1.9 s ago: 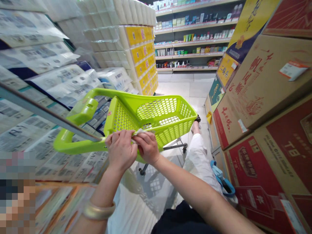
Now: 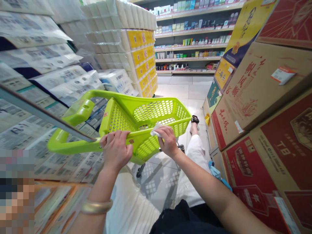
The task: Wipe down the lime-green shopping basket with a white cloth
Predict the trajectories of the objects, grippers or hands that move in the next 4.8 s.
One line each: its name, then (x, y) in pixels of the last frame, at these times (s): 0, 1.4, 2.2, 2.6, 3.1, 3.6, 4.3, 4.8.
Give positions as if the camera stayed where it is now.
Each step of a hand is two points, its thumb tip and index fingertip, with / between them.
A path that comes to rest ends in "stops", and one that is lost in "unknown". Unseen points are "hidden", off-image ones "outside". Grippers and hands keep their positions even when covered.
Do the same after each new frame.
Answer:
white cloth: (156, 130) (169, 126) (188, 124) (188, 131) (177, 143) (172, 137) (163, 151) (167, 147)
left hand: (127, 143)/(131, 134) (123, 146)/(126, 136) (125, 149)/(128, 139) (120, 142)/(123, 136) (129, 141)/(128, 124) (154, 159)/(152, 152) stops
right hand: (159, 136)/(153, 131) (171, 130)/(167, 126) (190, 127)/(186, 124) (191, 134)/(185, 131) (179, 147)/(174, 142) (174, 142)/(168, 139) (166, 155)/(159, 149) (170, 148)/(164, 145)

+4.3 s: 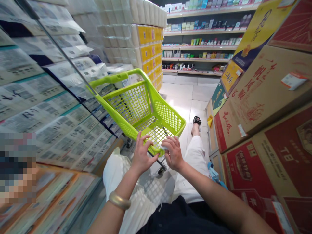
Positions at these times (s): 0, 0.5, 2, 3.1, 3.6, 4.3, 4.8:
lime-green wheeled shopping basket: (144, 116) (144, 117) (145, 116) (143, 117) (145, 119) (151, 116) (155, 117)
white cloth: (164, 148) (169, 143) (174, 137) (174, 139) (182, 137) (157, 155) (154, 146)
left hand: (157, 153)/(154, 147) (156, 152)/(154, 149) (156, 155)/(153, 151) (153, 156)/(150, 153) (154, 159)/(148, 154) (152, 157)/(155, 143) (152, 156)/(148, 156)
right hand: (167, 151)/(161, 145) (172, 145)/(167, 141) (177, 138)/(172, 136) (176, 141)/(171, 139) (185, 140)/(180, 138) (166, 158)/(158, 158) (157, 149)/(150, 147)

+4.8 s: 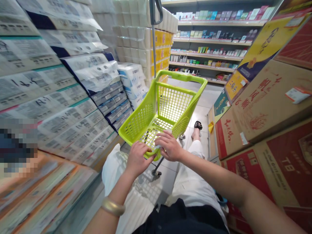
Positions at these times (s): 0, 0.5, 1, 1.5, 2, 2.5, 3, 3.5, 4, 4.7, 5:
white cloth: (158, 144) (166, 132) (170, 122) (161, 131) (152, 143) (145, 153) (144, 155) (153, 143) (159, 136) (149, 149) (167, 126)
left hand: (155, 154)/(151, 154) (151, 154)/(146, 155) (148, 155)/(143, 155) (147, 155)/(142, 155) (146, 156)/(142, 155) stops
right hand: (161, 148)/(154, 146) (167, 134)/(163, 132) (171, 123)/(167, 121) (164, 131)/(159, 130) (155, 146)/(150, 145) (149, 156)/(143, 154) (147, 157)/(142, 154) (155, 147)/(150, 143) (159, 141)/(154, 137) (152, 150)/(147, 148) (168, 128)/(163, 127)

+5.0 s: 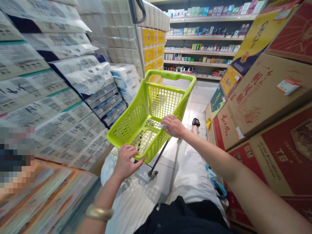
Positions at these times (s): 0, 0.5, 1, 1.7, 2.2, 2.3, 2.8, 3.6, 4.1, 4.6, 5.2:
white cloth: (163, 125) (162, 124) (156, 130) (150, 133) (148, 136) (152, 133) (154, 131) (177, 116) (158, 129) (161, 128) (211, 106)
left hand: (144, 157)/(139, 158) (130, 150)/(130, 158) (146, 139)/(148, 134) (143, 140)/(146, 135) (144, 140)/(146, 135) (143, 141)/(146, 135) (144, 141)/(146, 135) (143, 143)/(145, 136) (143, 142)/(145, 136) (143, 142)/(145, 136) (140, 135)/(141, 135)
right hand: (164, 127)/(160, 126) (163, 125)/(160, 124) (161, 133)/(154, 129) (155, 136)/(150, 133) (152, 139)/(146, 135) (157, 135)/(151, 132) (158, 134)/(153, 131) (180, 119)/(175, 115) (163, 131)/(158, 127) (165, 131)/(160, 127) (213, 108)/(208, 105)

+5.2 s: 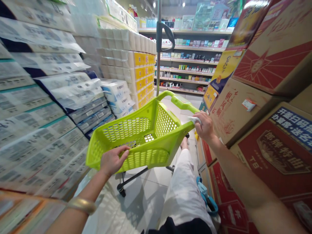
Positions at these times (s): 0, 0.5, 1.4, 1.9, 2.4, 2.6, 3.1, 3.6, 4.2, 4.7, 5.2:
lime-green wheeled shopping basket: (142, 135) (146, 133) (139, 127) (137, 130) (138, 130) (138, 130) (139, 129) (138, 129) (138, 129) (138, 131) (131, 135)
white cloth: (195, 120) (178, 136) (160, 123) (147, 127) (156, 119) (137, 139) (139, 138) (133, 145) (141, 136) (163, 114) (163, 125)
left hand: (128, 150)/(129, 151) (135, 143)/(138, 130) (137, 149)/(134, 148) (124, 155)/(123, 153) (121, 154)/(118, 153) (120, 156)/(117, 154) (120, 153)/(116, 152) (112, 151)/(119, 152) (108, 150)/(115, 154) (103, 148)/(109, 154) (67, 140)/(77, 152)
right hand: (196, 122)/(191, 120) (181, 140)/(176, 135) (165, 127)/(157, 122) (152, 128)/(144, 126) (159, 120)/(155, 119) (144, 141)/(136, 138) (144, 143)/(136, 136) (139, 150)/(132, 141) (147, 138)/(140, 133) (168, 113)/(167, 117) (170, 129)/(164, 128)

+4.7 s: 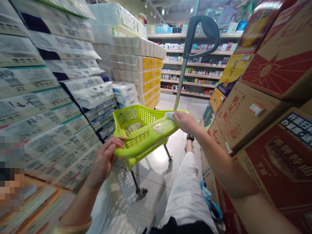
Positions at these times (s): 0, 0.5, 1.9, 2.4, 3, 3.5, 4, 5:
lime-green wheeled shopping basket: (146, 130) (140, 133) (120, 140) (122, 143) (129, 140) (130, 140) (136, 139) (125, 167)
white cloth: (170, 116) (169, 126) (137, 85) (141, 100) (141, 137) (139, 101) hidden hidden
left hand: (115, 144)/(120, 150) (86, 135)/(93, 146) (133, 153)/(141, 142) (134, 154)/(141, 144) (133, 156)/(141, 150) (132, 158)/(141, 152) (126, 161)/(139, 154) (99, 95)/(96, 50)
right hand: (174, 115)/(173, 119) (176, 130)/(170, 129) (132, 90)/(132, 89) (137, 105)/(136, 104) (146, 142)/(147, 144) (142, 90)/(125, 94) unknown

